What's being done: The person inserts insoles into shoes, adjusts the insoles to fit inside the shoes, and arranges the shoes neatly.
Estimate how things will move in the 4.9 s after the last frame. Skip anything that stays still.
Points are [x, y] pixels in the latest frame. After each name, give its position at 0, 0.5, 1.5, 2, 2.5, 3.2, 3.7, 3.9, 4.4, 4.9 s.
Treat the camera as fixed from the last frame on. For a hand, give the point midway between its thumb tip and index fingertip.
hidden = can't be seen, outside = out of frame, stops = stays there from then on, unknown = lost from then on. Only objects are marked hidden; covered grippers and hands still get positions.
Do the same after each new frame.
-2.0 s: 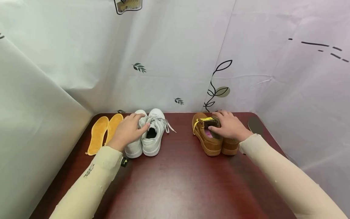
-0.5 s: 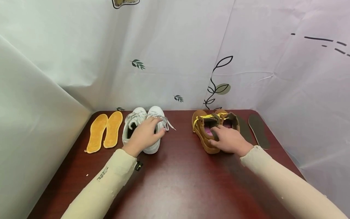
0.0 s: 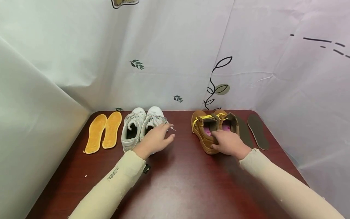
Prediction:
brown shoe with yellow laces: [206, 132] [205, 132] [204, 132] [199, 131] [192, 133] [183, 136] [180, 142] [180, 145] [179, 147] [178, 148]
left hand: [172, 131] [178, 133] [181, 136] [181, 131] [178, 130] [174, 133] [171, 139] [170, 141] [171, 141] [169, 147]
right hand: [211, 144] [211, 146] [209, 147] [204, 148] [197, 150] [184, 157] [179, 164] [178, 166] [177, 164] [175, 168]

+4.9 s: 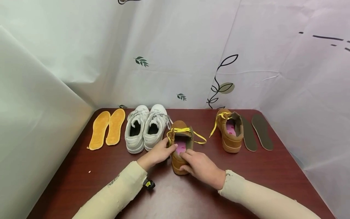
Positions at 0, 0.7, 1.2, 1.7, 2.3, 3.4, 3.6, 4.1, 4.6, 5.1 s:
left hand: [172, 146] [169, 142] [171, 133] [171, 131] [171, 133] [172, 135] stops
right hand: [178, 167] [178, 165] [178, 164] [178, 164] [179, 165] [203, 139] [211, 132] [228, 124] [246, 117] [254, 122]

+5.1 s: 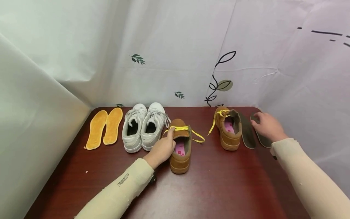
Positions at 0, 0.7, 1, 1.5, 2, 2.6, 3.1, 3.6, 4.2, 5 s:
dark olive insole: [259, 131] [260, 129] [260, 129] [261, 133] [264, 138] [263, 137] [263, 138] [263, 138] [259, 129] [241, 124]
right hand: [253, 119] [261, 132] [259, 134] [259, 138] [265, 135] [262, 138] [261, 135] [264, 139] [259, 131] [244, 126]

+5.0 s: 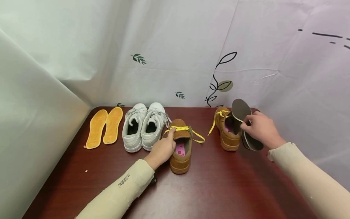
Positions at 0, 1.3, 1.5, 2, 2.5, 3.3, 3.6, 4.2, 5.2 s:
dark olive insole: [247, 124] [223, 141] [220, 143] [213, 151] [205, 155] [195, 150] [192, 148] [192, 152] [186, 149]
right hand: [244, 126] [219, 145] [217, 148] [213, 155] [197, 156] [190, 150] [186, 149] [188, 155] [180, 153]

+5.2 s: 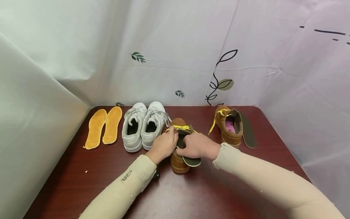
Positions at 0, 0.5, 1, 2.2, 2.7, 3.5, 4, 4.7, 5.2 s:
dark olive insole: [187, 149] [185, 147] [183, 144] [182, 138] [182, 136] [182, 144] stops
right hand: [181, 153] [184, 155] [179, 150] [181, 151] [178, 149] [184, 157] [179, 163] [181, 168] [181, 169]

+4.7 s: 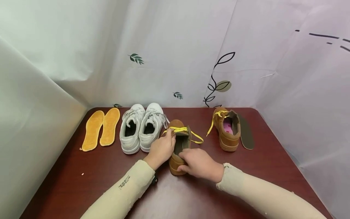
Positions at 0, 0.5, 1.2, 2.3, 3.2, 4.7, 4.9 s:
brown shoe with yellow laces: [179, 147] [179, 147] [181, 143] [195, 125] [203, 125] stops
dark olive insole: [180, 145] [181, 146] [182, 144] [197, 127] [205, 126] [208, 124] [208, 124]
left hand: [171, 135] [172, 132] [163, 135] [174, 125] [188, 129] [175, 138] [174, 138]
right hand: [179, 169] [180, 170] [181, 166] [198, 146] [204, 142] [207, 139] [206, 138]

